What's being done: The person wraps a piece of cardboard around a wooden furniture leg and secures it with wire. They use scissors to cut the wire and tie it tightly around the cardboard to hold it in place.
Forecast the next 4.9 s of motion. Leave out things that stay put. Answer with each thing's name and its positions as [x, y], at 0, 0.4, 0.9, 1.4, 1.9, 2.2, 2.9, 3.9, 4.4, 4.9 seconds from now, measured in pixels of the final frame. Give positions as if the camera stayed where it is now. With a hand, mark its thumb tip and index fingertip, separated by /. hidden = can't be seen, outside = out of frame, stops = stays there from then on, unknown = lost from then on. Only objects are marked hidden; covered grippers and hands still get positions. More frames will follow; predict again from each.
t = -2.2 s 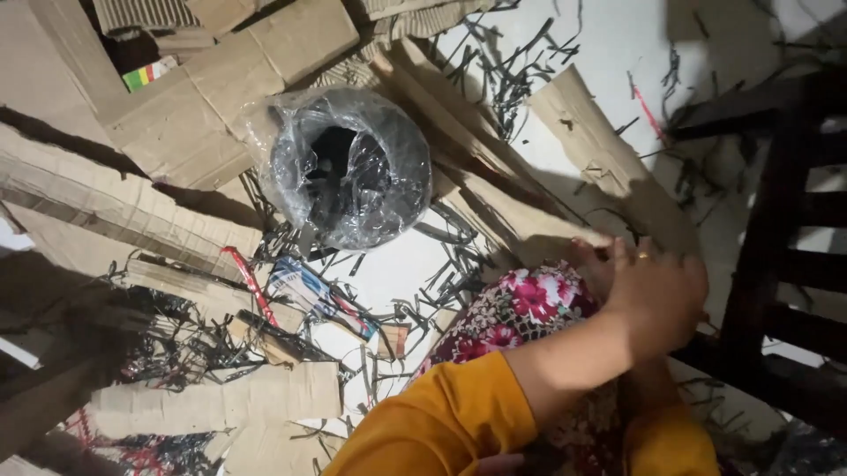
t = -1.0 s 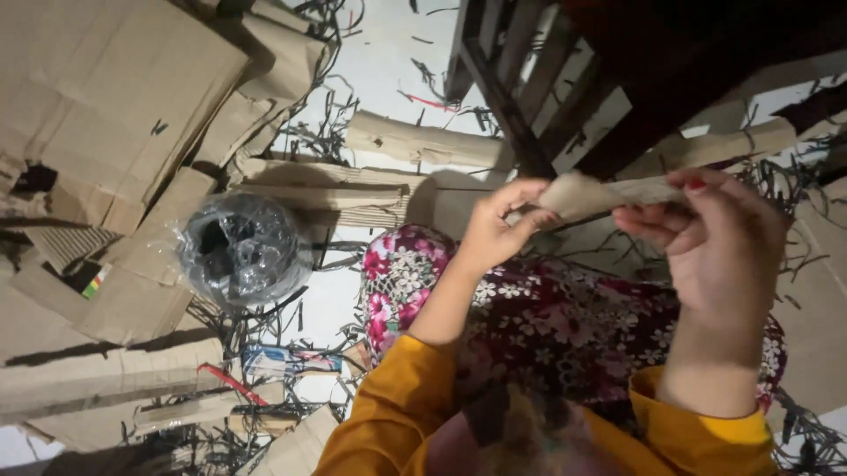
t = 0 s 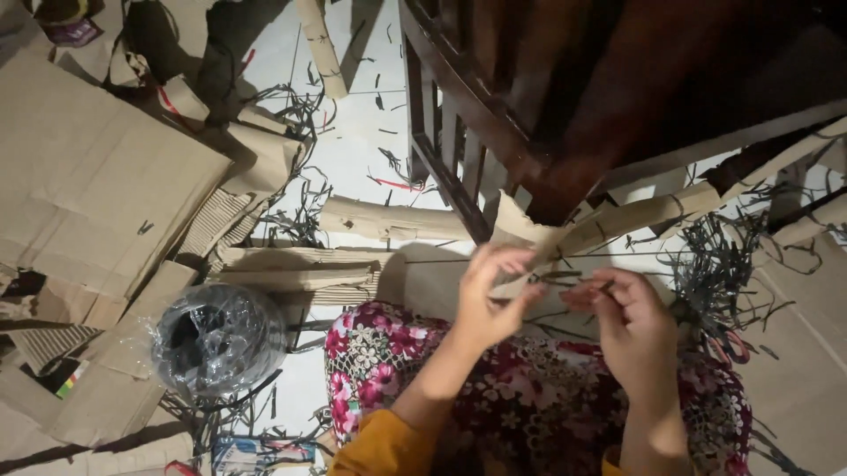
brown corrugated cardboard strip: [532, 238] [532, 238] [542, 251] [542, 279] [567, 389] stops
black plastic tie string: [559, 278] [546, 286] [609, 261] [576, 220] [538, 214] [514, 211] [572, 259] [546, 278] [466, 254] [481, 245]
left hand: [542, 278]/[525, 254] [541, 281]/[542, 280] [510, 249]/[492, 220] [534, 274]/[496, 224] [513, 244]/[501, 217] [514, 226]/[512, 210] [475, 256]/[479, 252] [461, 249]/[461, 235] [471, 257]/[467, 240] [475, 246]/[466, 231]
right hand: [591, 294]/[595, 275] [558, 301]/[564, 278] [663, 253]/[662, 242] [599, 199]/[598, 199] [575, 198]/[578, 211] [564, 214]/[563, 219] [590, 294]/[579, 284] [547, 272]/[559, 262] [552, 278]/[562, 267] [548, 284]/[577, 254]

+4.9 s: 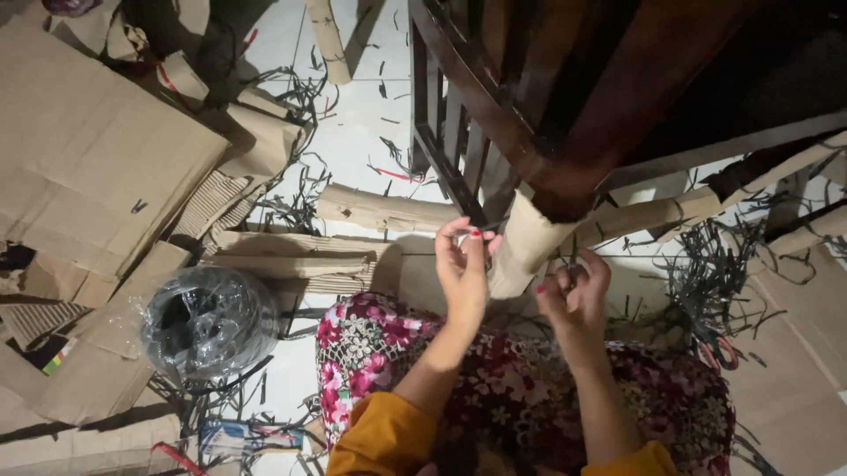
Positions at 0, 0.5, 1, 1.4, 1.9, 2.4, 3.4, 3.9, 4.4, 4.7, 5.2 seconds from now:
brown corrugated cardboard strip: [527, 245] [525, 243] [549, 243] [533, 246] stops
black plastic tie string: [479, 235] [491, 253] [523, 266] [550, 277] [555, 267] [551, 265] [530, 272] [524, 256] [608, 248] [631, 238] [592, 226]
left hand: [473, 236]/[465, 221] [484, 252]/[480, 243] [549, 271]/[561, 274] [546, 277]/[547, 274] [552, 277]/[554, 276] [522, 254]/[524, 253] [507, 278]/[510, 279] [447, 250]/[454, 254] [353, 266]/[357, 272] [511, 426]/[518, 419] [503, 251]/[488, 216]
right hand: [544, 277]/[575, 249] [534, 224]/[576, 222] [579, 251]/[580, 243] [563, 253]/[564, 243] [557, 275]/[579, 247] [590, 282]/[591, 273] [559, 257]/[569, 238] [577, 238]/[575, 234] [679, 274]/[675, 280] [676, 270]/[678, 264] [623, 221]/[617, 219]

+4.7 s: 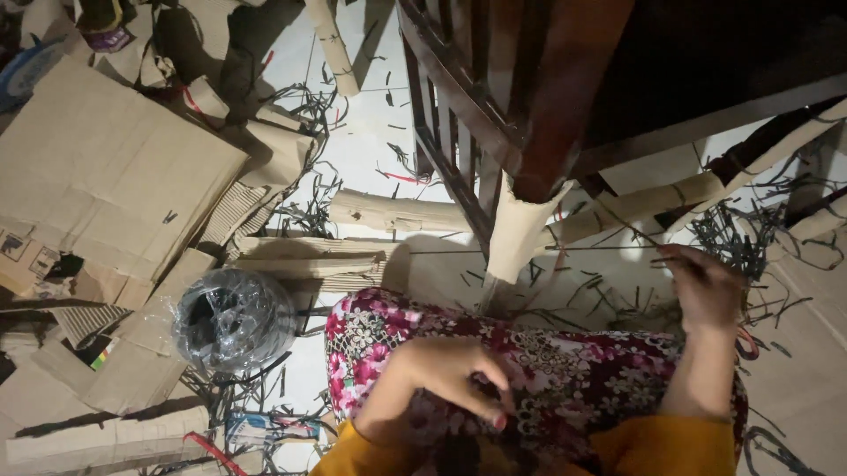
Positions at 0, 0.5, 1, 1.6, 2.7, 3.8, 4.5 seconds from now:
brown corrugated cardboard strip: [520, 231] [520, 231] [520, 231] [525, 236] [530, 312] [538, 238] [510, 232]
black plastic tie string: [627, 225] [587, 215] [561, 212] [578, 215] [547, 222] [444, 218] [548, 224]
left hand: [497, 401]/[506, 397] [492, 241]/[478, 208] [487, 226]/[483, 199] [515, 264]/[495, 233] [495, 321]/[489, 234] [529, 262]/[446, 200] [510, 246]/[466, 209]
right hand: [673, 254]/[676, 248] [616, 208]/[611, 206] [563, 210]/[562, 205] [616, 207]/[610, 205] [550, 212]/[554, 216] [625, 205]/[614, 218] [545, 235]/[558, 241]

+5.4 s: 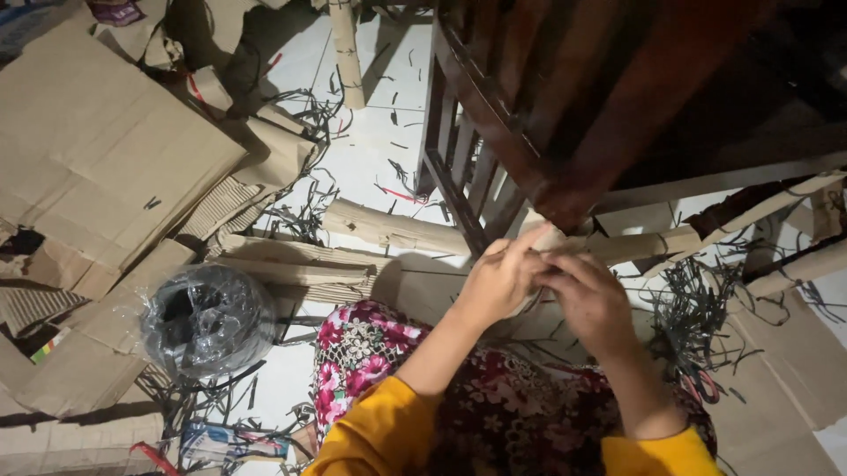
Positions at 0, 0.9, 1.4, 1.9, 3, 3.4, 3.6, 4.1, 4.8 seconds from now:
black plastic tie string: hidden [536, 269] [541, 258] [537, 260] [548, 256] [548, 254] [552, 253] [555, 259] [537, 252]
left hand: [534, 261]/[543, 242] [531, 273]/[522, 263] [523, 259]/[527, 264] [498, 245]/[509, 255] [544, 256]/[509, 246] [550, 260]/[546, 210] [548, 263]/[538, 212] [531, 250]/[517, 247] [531, 246]/[530, 262]
right hand: [539, 278]/[539, 277] [548, 282]/[540, 283] [562, 268]/[564, 271] [570, 271]/[565, 273] [563, 268]/[563, 275] [553, 273]/[552, 280] [564, 261]/[568, 267] [595, 259]/[590, 264] [542, 265]/[538, 266]

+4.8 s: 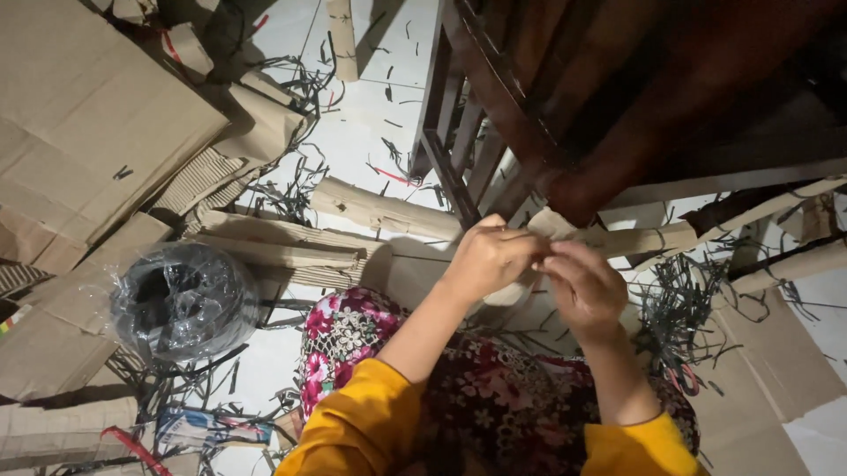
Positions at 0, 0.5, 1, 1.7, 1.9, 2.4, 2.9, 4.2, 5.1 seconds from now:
black plastic tie string: hidden hidden hidden hidden hidden hidden hidden [535, 319] [569, 269]
left hand: [538, 239]/[535, 256] [532, 240]/[544, 254] [538, 250]/[548, 250] [540, 257]/[534, 240] [547, 257]/[543, 254] [538, 255]/[547, 255] [510, 247]/[524, 252] [505, 318]/[510, 319] [472, 253]/[476, 267]
right hand: [547, 258]/[542, 259] [547, 256]/[551, 257] [556, 255]/[554, 256] [554, 257]/[546, 261] [555, 256]/[548, 259] [552, 257]/[545, 258] [581, 257]/[573, 259] [548, 317]/[544, 308] [627, 282]/[626, 276]

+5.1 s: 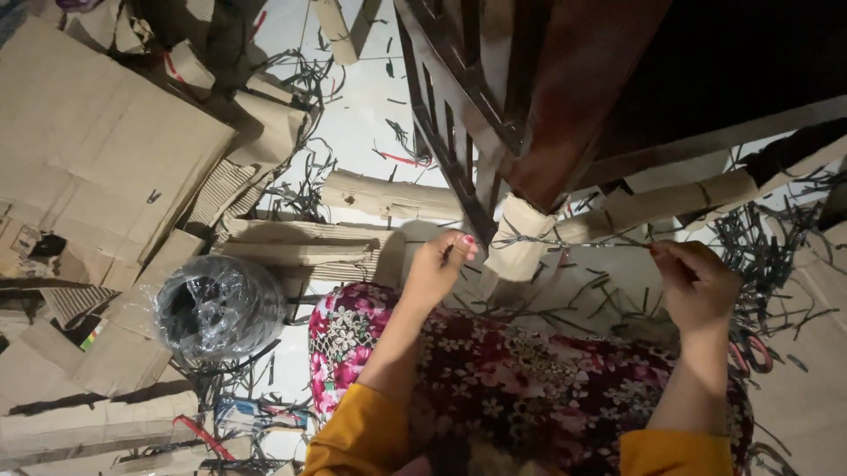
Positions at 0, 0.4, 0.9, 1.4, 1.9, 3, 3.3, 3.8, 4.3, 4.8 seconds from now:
black plastic tie string: [582, 246] [577, 246] [488, 231] [494, 232] [520, 274] [523, 271] [524, 269] [519, 276] [510, 296] [530, 276]
left hand: [467, 240]/[475, 253] [463, 245]/[472, 236] [467, 237]/[479, 226] [483, 235]/[483, 220] [469, 261]/[475, 273] [518, 274]/[527, 280] [513, 278]/[520, 278] [500, 280]/[510, 282] [517, 278]/[504, 271] [531, 277]/[523, 267]
right hand: [659, 253]/[658, 247] [638, 238]/[629, 231] [562, 227]/[564, 223] [556, 228]/[556, 230] [560, 257]/[561, 252] [529, 279]/[531, 264] [533, 268]/[532, 265] [538, 282]/[532, 284] [522, 288]/[513, 286] [542, 270]/[542, 272]

